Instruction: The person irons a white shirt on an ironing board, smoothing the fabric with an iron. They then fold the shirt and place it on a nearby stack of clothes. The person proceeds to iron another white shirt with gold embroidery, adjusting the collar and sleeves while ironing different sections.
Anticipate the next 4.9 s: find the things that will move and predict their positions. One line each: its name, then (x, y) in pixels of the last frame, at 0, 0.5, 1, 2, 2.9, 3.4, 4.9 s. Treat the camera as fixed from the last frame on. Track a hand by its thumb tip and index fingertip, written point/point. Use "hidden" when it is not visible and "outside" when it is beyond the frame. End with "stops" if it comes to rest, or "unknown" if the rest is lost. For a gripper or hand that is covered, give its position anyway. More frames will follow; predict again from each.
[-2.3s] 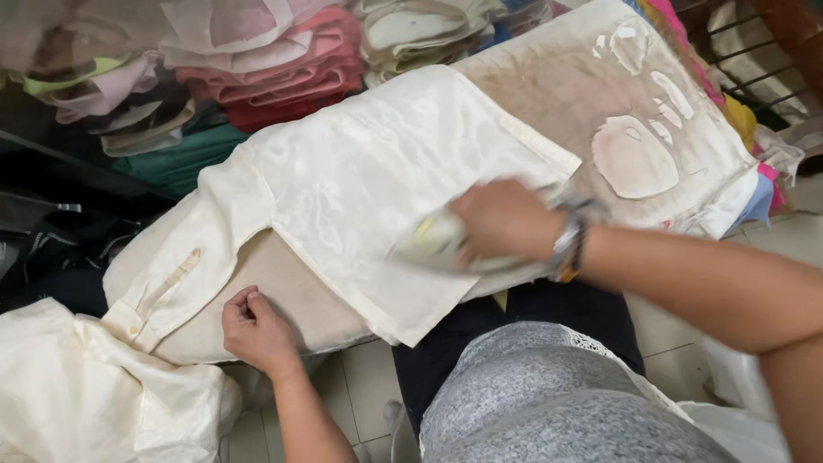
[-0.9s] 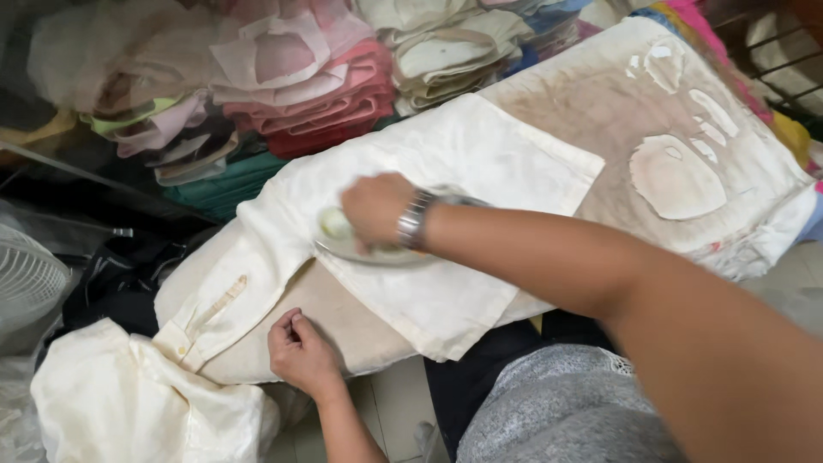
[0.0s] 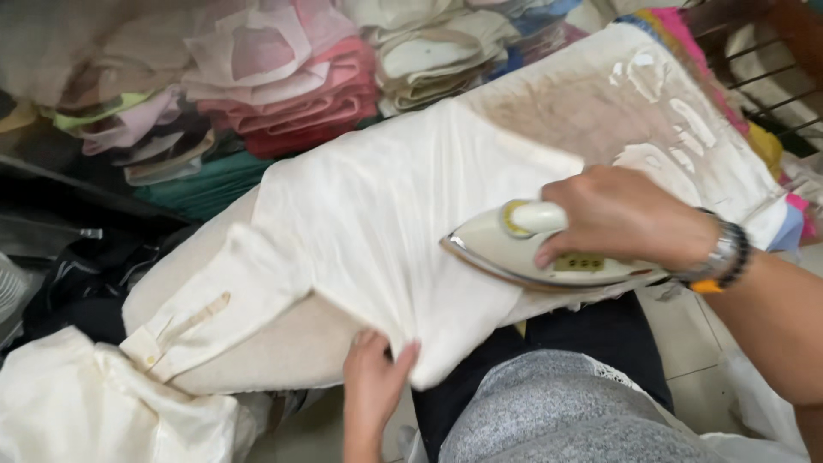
white electric iron: (547, 247) (447, 198) (450, 208) (336, 153) (422, 183) (554, 163) (776, 85)
white satin shirt: (379, 231) (369, 259) (344, 239) (332, 257) (353, 258) (382, 241) (366, 214)
left hand: (417, 351)/(392, 369) (307, 334)/(303, 362) (302, 341)/(309, 365) (303, 340)/(300, 350) (305, 335)/(285, 342) (307, 327)/(299, 342) (441, 319)/(438, 306)
right hand: (537, 274)/(570, 239) (416, 220)/(436, 200) (430, 241)/(455, 210) (317, 176)/(328, 140) (400, 206)/(415, 176) (512, 176)/(545, 155) (747, 61)/outside

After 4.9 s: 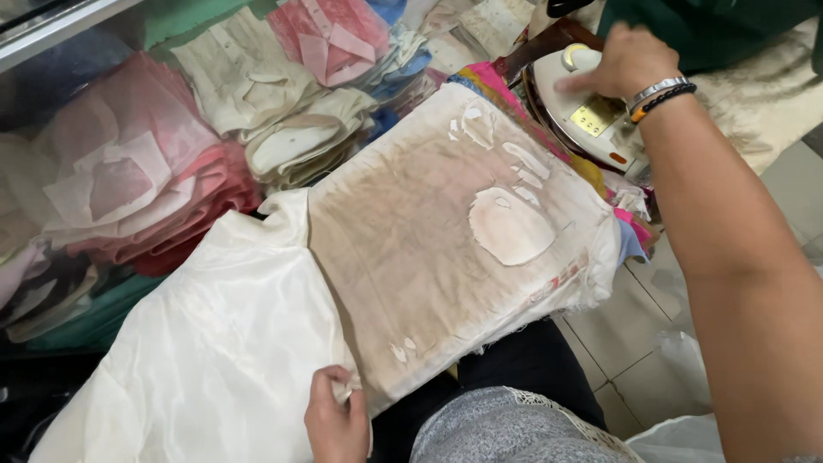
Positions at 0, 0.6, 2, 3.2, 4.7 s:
white satin shirt: (219, 341) (244, 370) (333, 283) (333, 320) (320, 321)
left hand: (354, 401)/(349, 388) (367, 441)/(364, 442) (280, 303)/(267, 292) outside (272, 450)/(222, 416)

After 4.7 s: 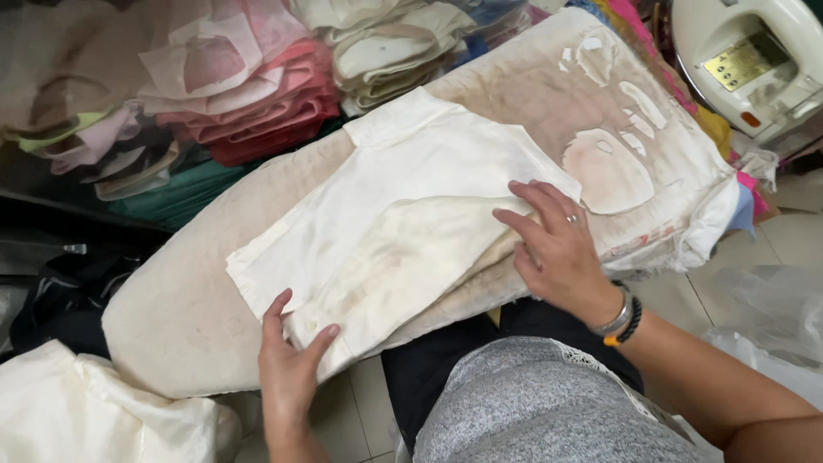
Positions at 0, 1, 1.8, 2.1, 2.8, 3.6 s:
white satin shirt: (399, 225) (396, 239) (404, 257) (406, 258) (425, 239) (485, 192)
left hand: (335, 334)/(290, 297) (239, 309)/(233, 306) (435, 338)/(400, 249) (329, 310)/(309, 275) (319, 298)/(272, 267) (445, 234)/(413, 217)
right hand: (525, 251)/(505, 229) (451, 135)/(462, 111) (458, 264)/(434, 280) (425, 217)/(401, 200) (401, 351)/(392, 280) (494, 259)/(485, 235)

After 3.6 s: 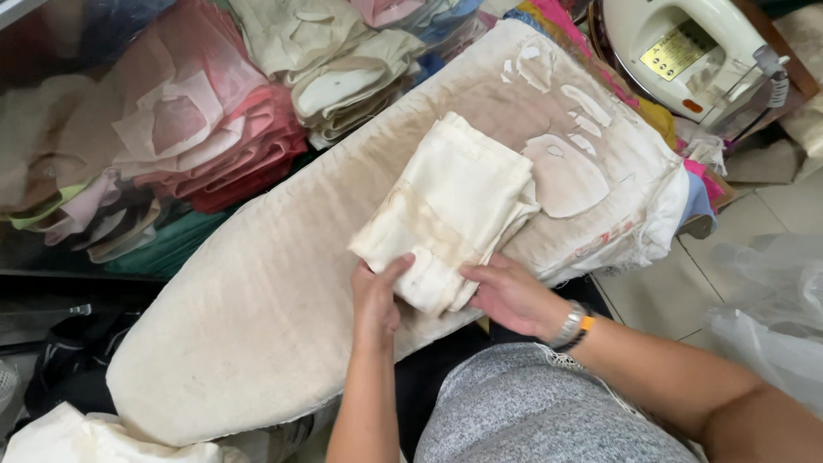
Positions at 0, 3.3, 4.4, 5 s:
white shirt with gold embroidery: (90, 441) (90, 441) (31, 416) (425, 279)
left hand: (414, 258)/(385, 243) (442, 240)/(432, 220) outside/(178, 424) (325, 374)/(265, 380)
right hand: (459, 278)/(451, 254) (563, 54)/(555, 12) (454, 222)/(450, 191) (563, 170)/(559, 159)

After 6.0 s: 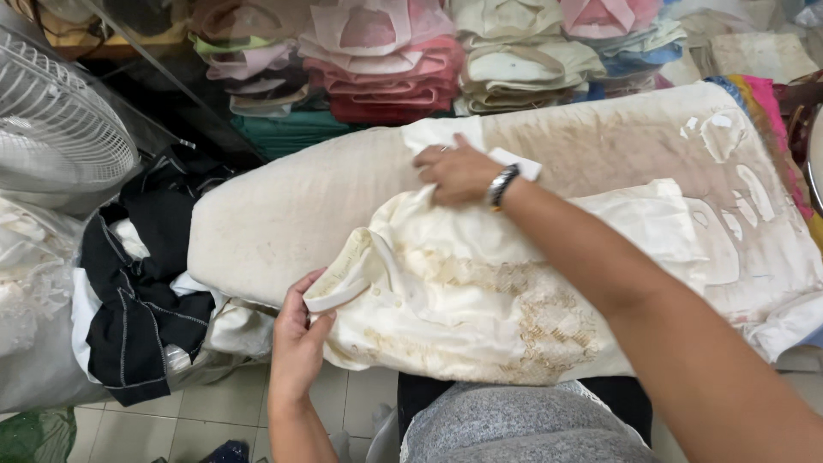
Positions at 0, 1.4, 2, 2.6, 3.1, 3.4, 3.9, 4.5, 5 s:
white shirt with gold embroidery: (495, 277) (502, 232) (501, 247) (497, 246) stops
left hand: (335, 321)/(328, 281) (480, 284)/(481, 257) (481, 247)/(479, 244) (495, 244)/(492, 243) (494, 244)/(489, 239) (494, 247)/(486, 241) (491, 245)/(482, 234) (485, 249)/(469, 236) (486, 253)/(462, 239)
right hand: (434, 208)/(427, 199) (578, 225)/(578, 205) (499, 244)/(506, 242) (504, 246)/(507, 247) (506, 249)/(502, 244) (504, 246)/(500, 245) (496, 254)/(496, 247) stops

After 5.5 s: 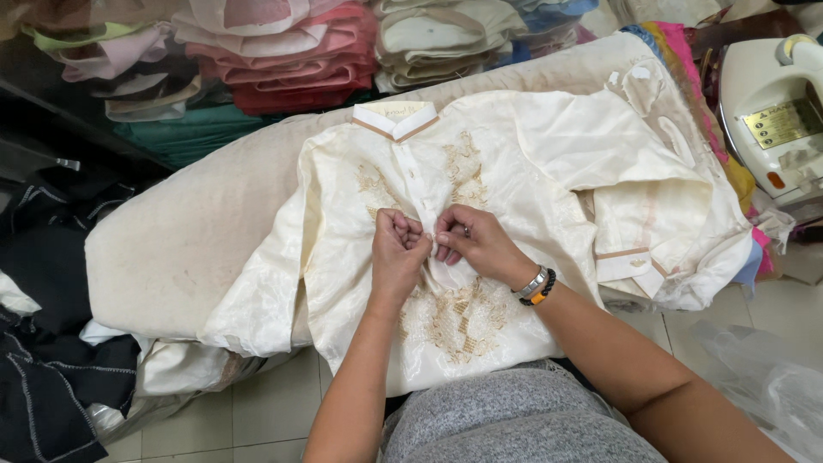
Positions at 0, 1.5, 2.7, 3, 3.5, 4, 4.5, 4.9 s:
white shirt with gold embroidery: (440, 235) (448, 236) (450, 240) stops
left hand: (427, 244)/(402, 230) (428, 211)/(421, 213) (424, 212)/(431, 219) (420, 211)/(430, 218) (426, 214)/(424, 208) (425, 183)/(413, 193) (421, 187)/(416, 187) (423, 191)/(415, 187)
right hand: (438, 243)/(437, 241) (436, 207)/(434, 203) (432, 222)/(432, 212) (432, 220)/(432, 211) (423, 198)/(432, 196) (433, 188)/(433, 182) (437, 189)/(435, 189) (435, 191)/(432, 192)

